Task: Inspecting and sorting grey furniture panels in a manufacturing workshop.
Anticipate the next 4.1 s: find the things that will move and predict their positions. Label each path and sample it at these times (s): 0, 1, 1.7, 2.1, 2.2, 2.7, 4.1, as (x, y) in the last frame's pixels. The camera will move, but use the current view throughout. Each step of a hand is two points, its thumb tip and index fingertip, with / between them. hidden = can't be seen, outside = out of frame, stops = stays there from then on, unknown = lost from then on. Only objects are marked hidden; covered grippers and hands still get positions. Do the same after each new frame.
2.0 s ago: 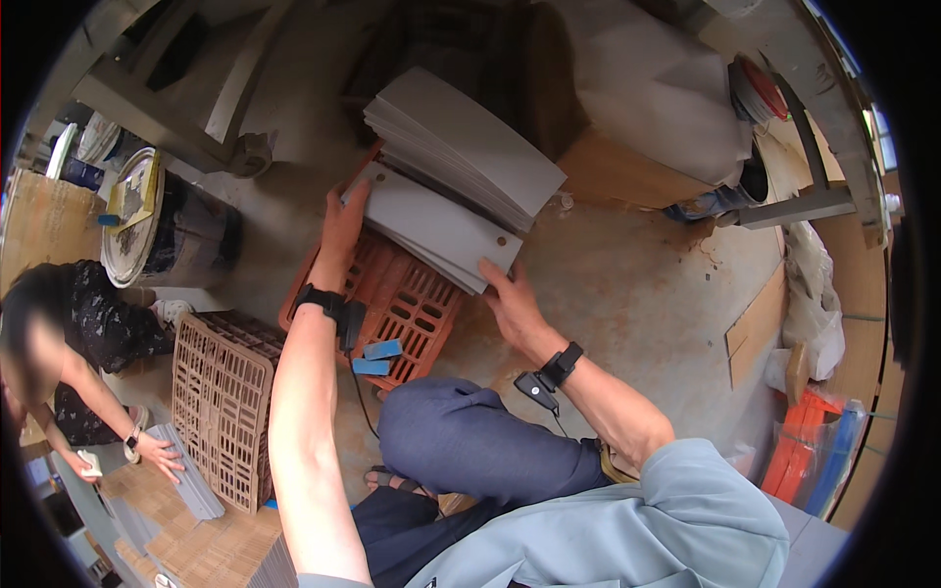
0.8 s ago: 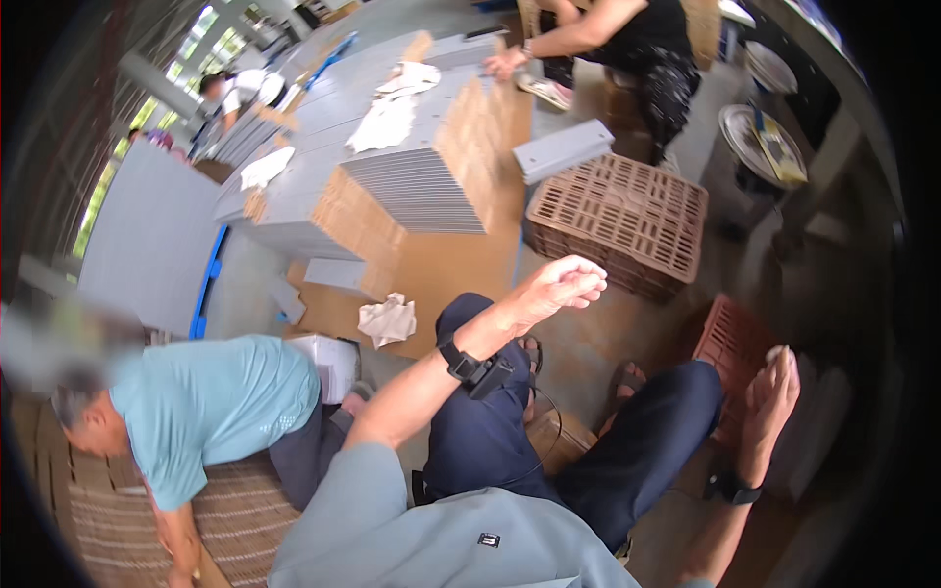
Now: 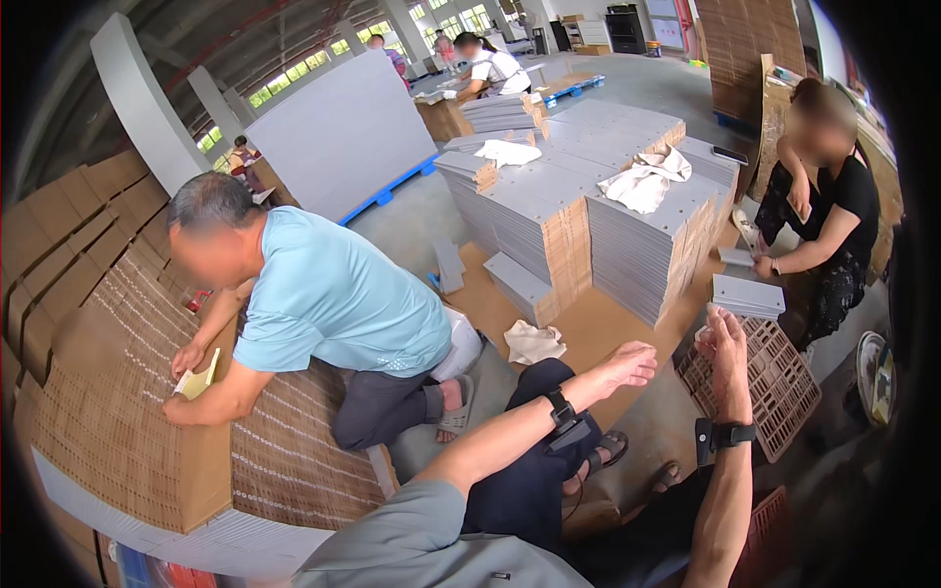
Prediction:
stack of grey panels: (518, 281) (518, 281) (518, 277) (522, 275) (519, 273) (517, 271) (630, 342)
left hand: (654, 349)/(654, 353) (516, 283)/(517, 306) (513, 286)/(522, 303) (514, 281)/(522, 300) (512, 280)/(520, 301) (514, 280)/(521, 301) (598, 383)/(598, 372)
right hand: (713, 310)/(706, 314) (669, 292)/(664, 299) (670, 293)/(665, 301) (661, 292)/(657, 300) (660, 292)/(656, 299) (659, 290)/(654, 299) (626, 332)/(639, 318)

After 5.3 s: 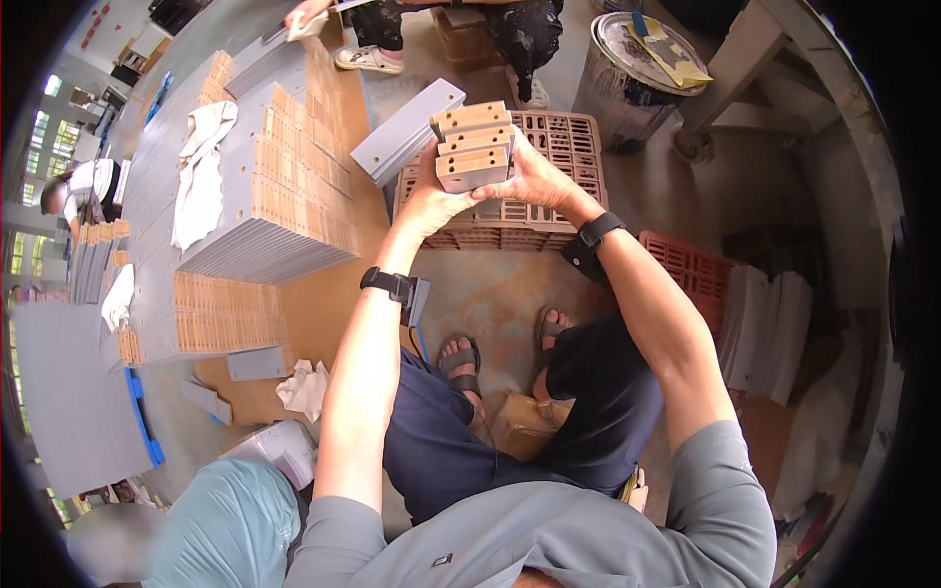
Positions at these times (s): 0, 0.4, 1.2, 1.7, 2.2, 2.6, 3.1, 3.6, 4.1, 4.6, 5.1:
stack of grey panels: (473, 148) (487, 131) (472, 156) (483, 176) (483, 138) (469, 126) (475, 131) (500, 135) (489, 137) (490, 137) (496, 144)
left hand: (490, 194)/(450, 136) (496, 192)/(456, 128) (489, 207)/(457, 155) (464, 161)/(455, 135) (414, 188)/(394, 147) (427, 124)/(370, 139) (476, 126)/(401, 86) (511, 176)/(445, 97) (510, 179)/(452, 105) (510, 179)/(463, 116) (511, 185)/(470, 131)
right hand: (479, 202)/(485, 114) (484, 194)/(494, 110) (482, 212)/(487, 127) (493, 142)/(480, 140) (546, 113)/(503, 113) (519, 121)/(469, 128) (510, 162)/(515, 103) (504, 184)/(509, 120) (503, 185)/(512, 109) (503, 184)/(508, 110) (509, 185)/(510, 127)

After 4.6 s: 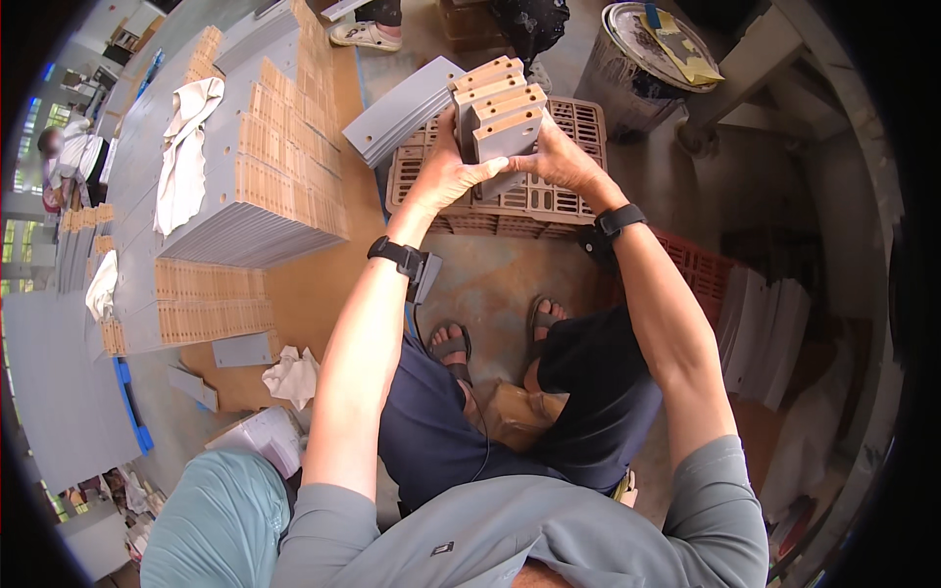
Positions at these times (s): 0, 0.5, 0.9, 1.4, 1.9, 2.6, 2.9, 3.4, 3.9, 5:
stack of grey panels: (497, 123) (498, 130) (424, 174) (367, 314) (362, 319) (373, 322) stops
grey panel with holes: hidden hidden hidden hidden hidden (371, 293) (361, 258) (413, 213) (499, 196) (617, 272)
left hand: (511, 167)/(462, 98) (511, 173)/(468, 113) (425, 190)/(393, 154) (339, 320)/(358, 314) (350, 332)/(346, 337) (382, 316)/(354, 275) (361, 260)/(368, 233) (398, 246)/(408, 228) (335, 255)/(345, 221) (597, 261)/(588, 244)
right hand: (501, 171)/(510, 93) (508, 172)/(511, 111) (485, 175)/(475, 110) (448, 237)/(438, 187) (445, 239)/(434, 195) (497, 240)/(488, 192) (446, 324)/(436, 236) (455, 289)/(475, 210) (513, 245)/(547, 194) (612, 354)/(668, 295)

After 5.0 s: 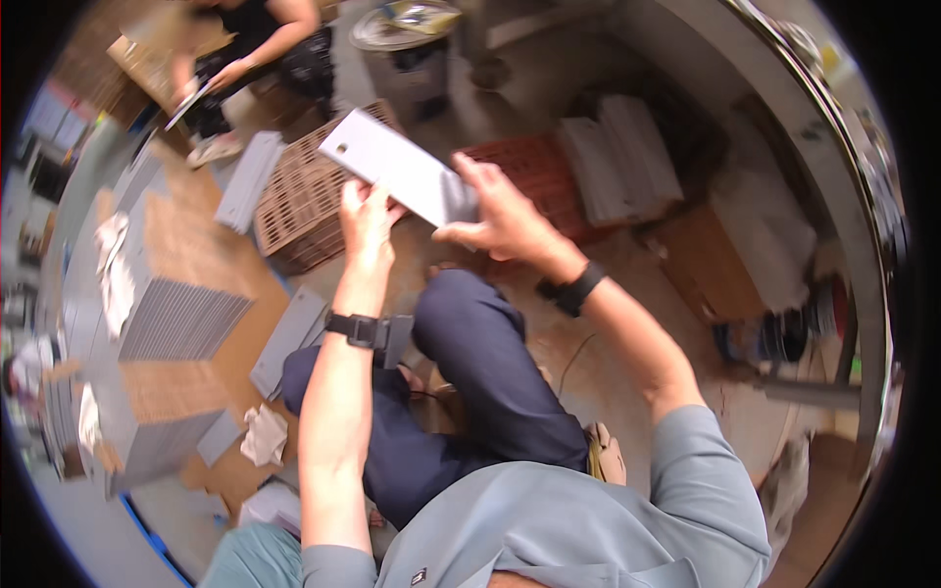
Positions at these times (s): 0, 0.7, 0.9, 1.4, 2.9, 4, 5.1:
grey panel with holes: (400, 169) (604, 168) (590, 167) hidden hidden hidden hidden
grey panel with holes: hidden hidden hidden (293, 330) (363, 190) (586, 156) hidden
left hand: (386, 175)/(382, 173) (479, 210)/(470, 201) (439, 235)/(433, 228) (316, 340)/(283, 312) (326, 258)/(327, 247) (401, 231)/(406, 222) (325, 309)/(318, 296)
right hand: (446, 231)/(460, 162) (598, 204)/(621, 180) (563, 202)/(577, 175) (398, 229)/(368, 195) (369, 203)/(367, 212) (589, 194)/(616, 164) (372, 328)/(362, 282)

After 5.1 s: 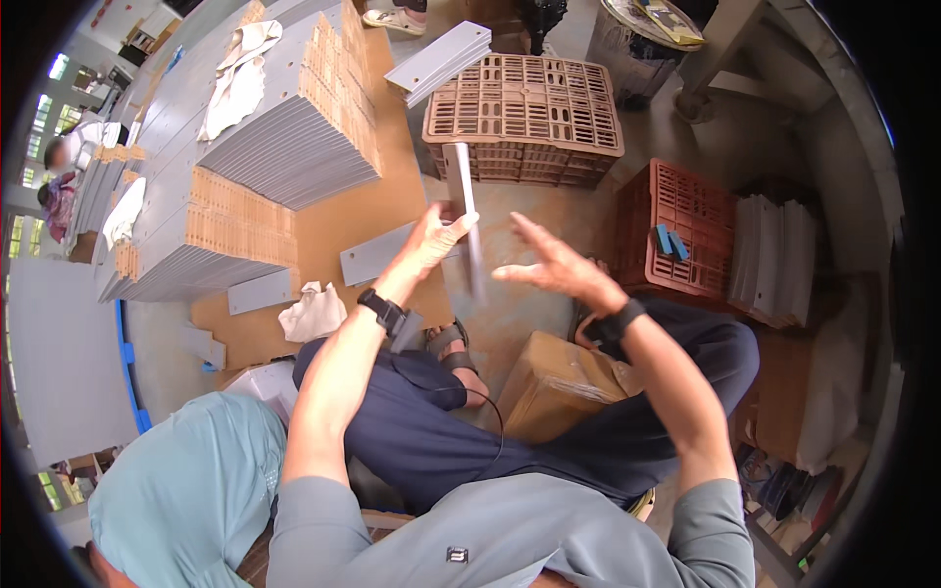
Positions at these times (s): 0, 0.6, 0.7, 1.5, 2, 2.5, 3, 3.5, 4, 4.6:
grey panel with holes: (466, 218) (550, 151) (554, 145) (529, 154) (735, 192) hidden hidden hidden hidden hidden
grey panel with holes: hidden hidden hidden (397, 246) (397, 246) (397, 246) (398, 245) (489, 174) (536, 152) (540, 180)
left hand: (462, 229)/(454, 212) (474, 201)/(480, 190) (473, 199)/(478, 188) (530, 172)/(535, 163) (530, 188)/(527, 183) (424, 250)/(410, 211) (400, 274)/(389, 230) (469, 202)/(474, 203) (485, 210)/(486, 202) (532, 187)/(537, 189)
right hand: (510, 275)/(516, 224) (551, 188)/(569, 140) (552, 189)/(573, 140) (537, 240)/(583, 169) (732, 237)/(753, 217) (723, 237)/(733, 211) (582, 277)/(571, 236) (503, 245)/(533, 186) (541, 201)/(567, 158) (558, 228)/(579, 199)

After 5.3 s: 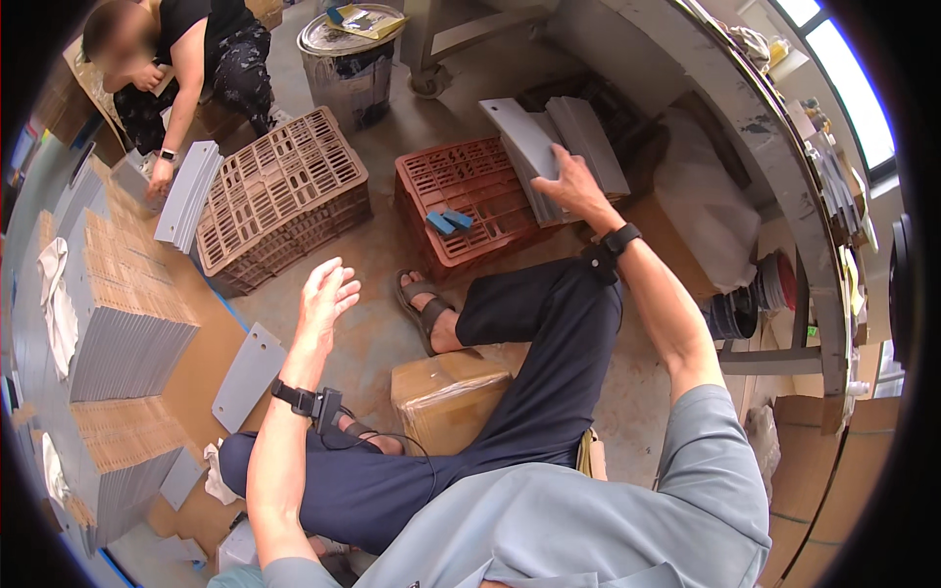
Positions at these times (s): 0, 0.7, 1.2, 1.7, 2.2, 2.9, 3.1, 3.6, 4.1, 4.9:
grey panel with holes: (250, 379) (249, 381) (272, 315) (315, 209) (287, 266) (378, 193) (509, 143) (533, 172) hidden hidden
grey panel with holes: hidden hidden (243, 379) (243, 379) (243, 379) (243, 379) (243, 379) (243, 379) (248, 373) (282, 220)
left hand: (338, 269)/(338, 262) (273, 391)/(241, 360) (263, 315)/(278, 299) (264, 310)/(270, 299) (269, 287)/(280, 282) (314, 260)/(320, 248) (321, 273)/(322, 264) (270, 383)/(238, 359) (264, 393)/(237, 357) (274, 328)/(277, 318)
right hand: (535, 184)/(554, 148) (426, 242)/(409, 208) (325, 369)/(310, 305) (339, 253)/(342, 202) (327, 265)/(299, 284) (416, 258)/(428, 195) (524, 191)/(545, 154) (526, 179)/(533, 147) (405, 305)/(383, 280) (319, 264)/(317, 212)

